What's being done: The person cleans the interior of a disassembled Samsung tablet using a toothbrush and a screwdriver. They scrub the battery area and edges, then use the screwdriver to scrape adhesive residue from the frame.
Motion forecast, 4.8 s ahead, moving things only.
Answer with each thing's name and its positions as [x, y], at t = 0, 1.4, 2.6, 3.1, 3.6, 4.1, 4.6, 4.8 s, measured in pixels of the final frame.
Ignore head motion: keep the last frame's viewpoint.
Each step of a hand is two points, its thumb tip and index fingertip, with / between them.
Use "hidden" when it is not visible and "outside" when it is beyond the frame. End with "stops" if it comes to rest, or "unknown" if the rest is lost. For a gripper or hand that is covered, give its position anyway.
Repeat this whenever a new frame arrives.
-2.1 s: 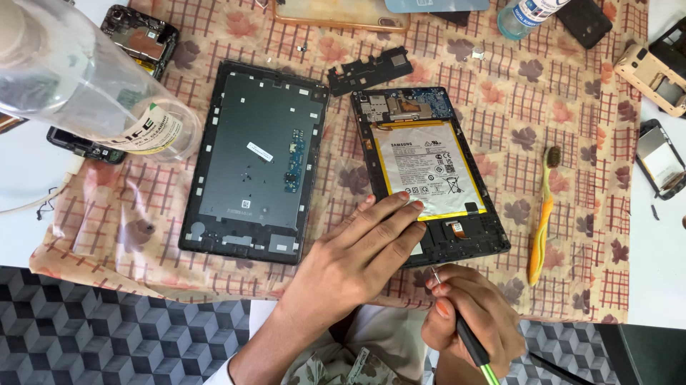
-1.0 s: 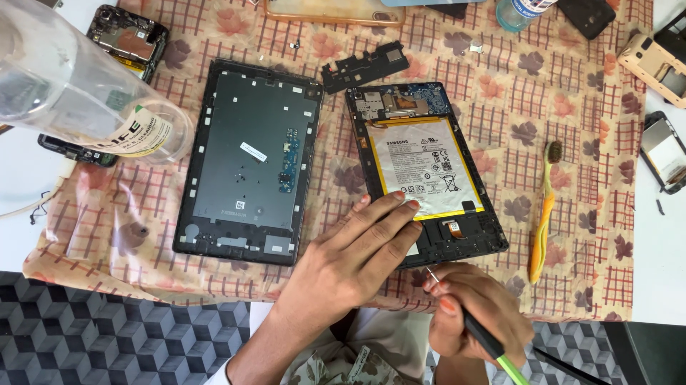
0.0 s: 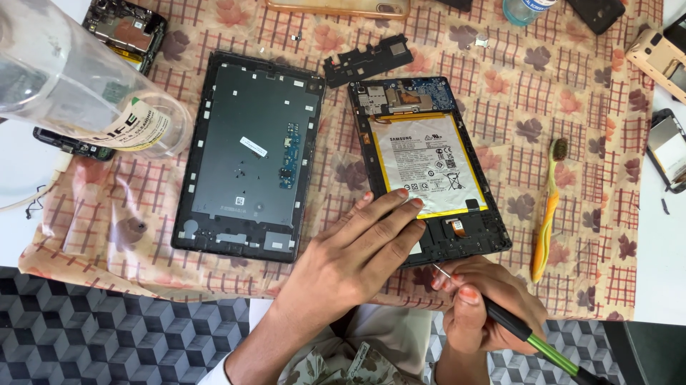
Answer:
green and black screwdriver: [512, 323] [537, 327] [528, 324] [519, 327] [518, 328] [519, 328] stops
right hand: [473, 285]/[467, 274] [502, 285]/[490, 278] [490, 284]/[480, 274] [482, 291]/[478, 277] [476, 292]/[471, 280] [480, 288]/[477, 278] [483, 289]/[478, 278] [485, 293]/[480, 279]

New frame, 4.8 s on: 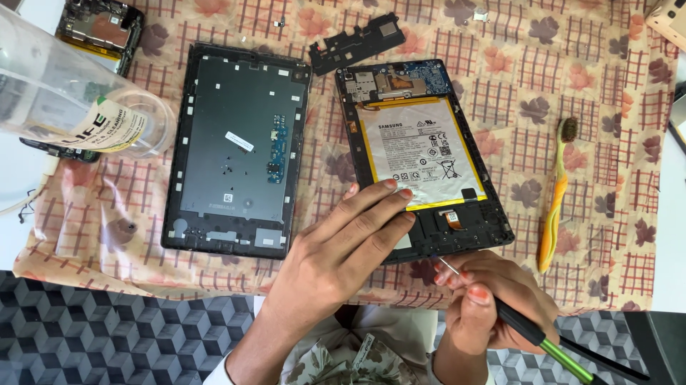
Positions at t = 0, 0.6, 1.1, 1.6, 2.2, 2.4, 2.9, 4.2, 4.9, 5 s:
green and black screwdriver: [521, 324] [520, 322] [498, 328] [496, 329] [428, 324] [437, 329] [586, 343] [496, 313] [494, 295] [493, 299]
opened Samsung tablet with battery: [422, 159] [422, 159] [422, 161] [423, 162] [423, 165] [425, 165] [424, 161] [411, 155] [405, 151] [404, 152]
right hand: [480, 286]/[476, 271] [480, 280]/[475, 270] [456, 290]/[460, 270] [457, 292]/[456, 274] [417, 273]/[427, 274] [428, 280]/[439, 281] [544, 342]/[519, 297] [481, 314]/[491, 295] [471, 286]/[472, 279] [468, 281]/[469, 279]

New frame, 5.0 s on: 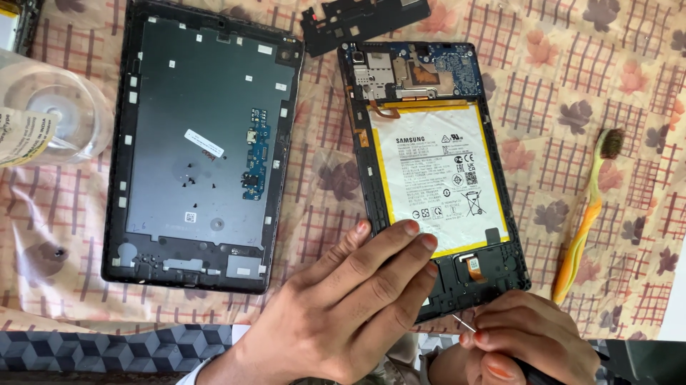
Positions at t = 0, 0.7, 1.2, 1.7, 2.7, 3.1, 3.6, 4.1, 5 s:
green and black screwdriver: [523, 369] outside [438, 375] outside outside [512, 384] [630, 354] [652, 331] [589, 236]
opened Samsung tablet with battery: [434, 180] [436, 185] [447, 197] [465, 222] [452, 209] [451, 208] [453, 207] [460, 205] [457, 201]
tiny dark fragment: hidden hidden hidden hidden hidden hidden [556, 285] [583, 288] [540, 221]
left hand: [406, 299]/[421, 264] [409, 301]/[421, 270] [405, 308]/[421, 277] [400, 320]/[429, 288] [395, 308]/[425, 280] [395, 310]/[423, 277] [400, 303]/[423, 278] [403, 297]/[434, 273] [399, 286]/[430, 270]
right hand: [497, 349]/[489, 330] [502, 370]/[492, 342] [431, 315]/[450, 325] [450, 334]/[471, 347] [454, 317]/[484, 353] [449, 303]/[483, 348] [568, 284]/[595, 309] [591, 287]/[620, 294] [549, 225]/[564, 218]

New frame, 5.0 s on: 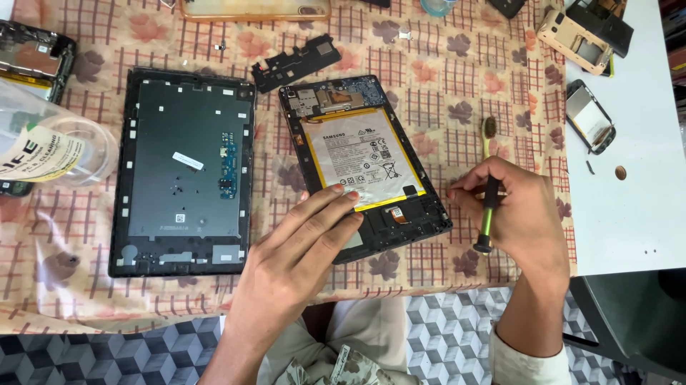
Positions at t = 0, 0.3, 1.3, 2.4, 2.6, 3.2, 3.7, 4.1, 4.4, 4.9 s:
green and black screwdriver: [490, 198] [523, 205] [430, 305] [433, 300] [438, 301] [430, 295] [430, 297] [409, 307] [412, 306] [508, 288]
right hand: [462, 197]/[469, 188] [479, 199]/[490, 188] [430, 293]/[430, 269] [421, 307]/[427, 279] [422, 309]/[429, 280] [402, 297]/[416, 277] [400, 305]/[413, 283] [389, 296]/[397, 274] [387, 293]/[384, 288] [452, 253]/[461, 256]

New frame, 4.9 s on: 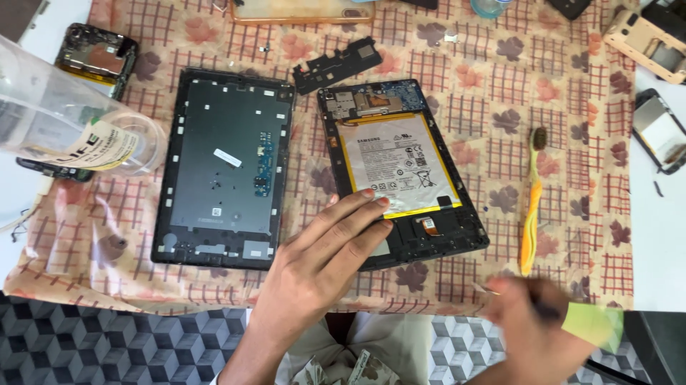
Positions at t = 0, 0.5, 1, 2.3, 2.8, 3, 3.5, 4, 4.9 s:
green and black screwdriver: [552, 313] [557, 190] [551, 190] stops
yellow toothbrush: [533, 200] [533, 200] [546, 217] [481, 276] [463, 271] [474, 274] [474, 271] [478, 265] [483, 277]
left hand: [369, 250]/[381, 223] [364, 247]/[382, 223] [362, 251]/[376, 222] [362, 250]/[375, 225] [359, 246]/[376, 223] [361, 248]/[375, 224] [356, 248]/[374, 225] [356, 248]/[376, 227] [349, 249]/[375, 230]
right hand: [491, 270]/[501, 274] [510, 213]/[542, 200] [562, 243]/[560, 222] [474, 275]/[474, 265] [476, 278]/[471, 266] [486, 276]/[477, 267] [474, 272]/[471, 258] [470, 264]/[471, 251] [475, 272]/[478, 259]

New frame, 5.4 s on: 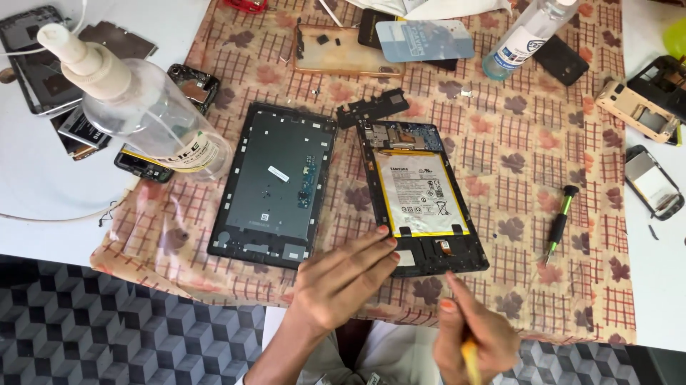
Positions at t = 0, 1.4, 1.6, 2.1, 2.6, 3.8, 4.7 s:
yellow toothbrush: [469, 353] hidden hidden hidden [395, 344] hidden [516, 337]
opened Samsung tablet with battery: [420, 198] [427, 212] [423, 216] [434, 204] [405, 193] [411, 192] [428, 201]
left hand: [386, 266]/[391, 252] [368, 270]/[368, 257] [367, 276]/[368, 264] [383, 264]/[385, 243] [378, 244]/[388, 221] [371, 245]/[388, 225] [365, 258]/[395, 233]
right hand: [450, 295]/[459, 277] [447, 275]/[456, 250] [445, 272]/[453, 249] [421, 260]/[427, 238] [380, 358]/[369, 334] [525, 330]/[508, 311] [503, 335]/[508, 305]

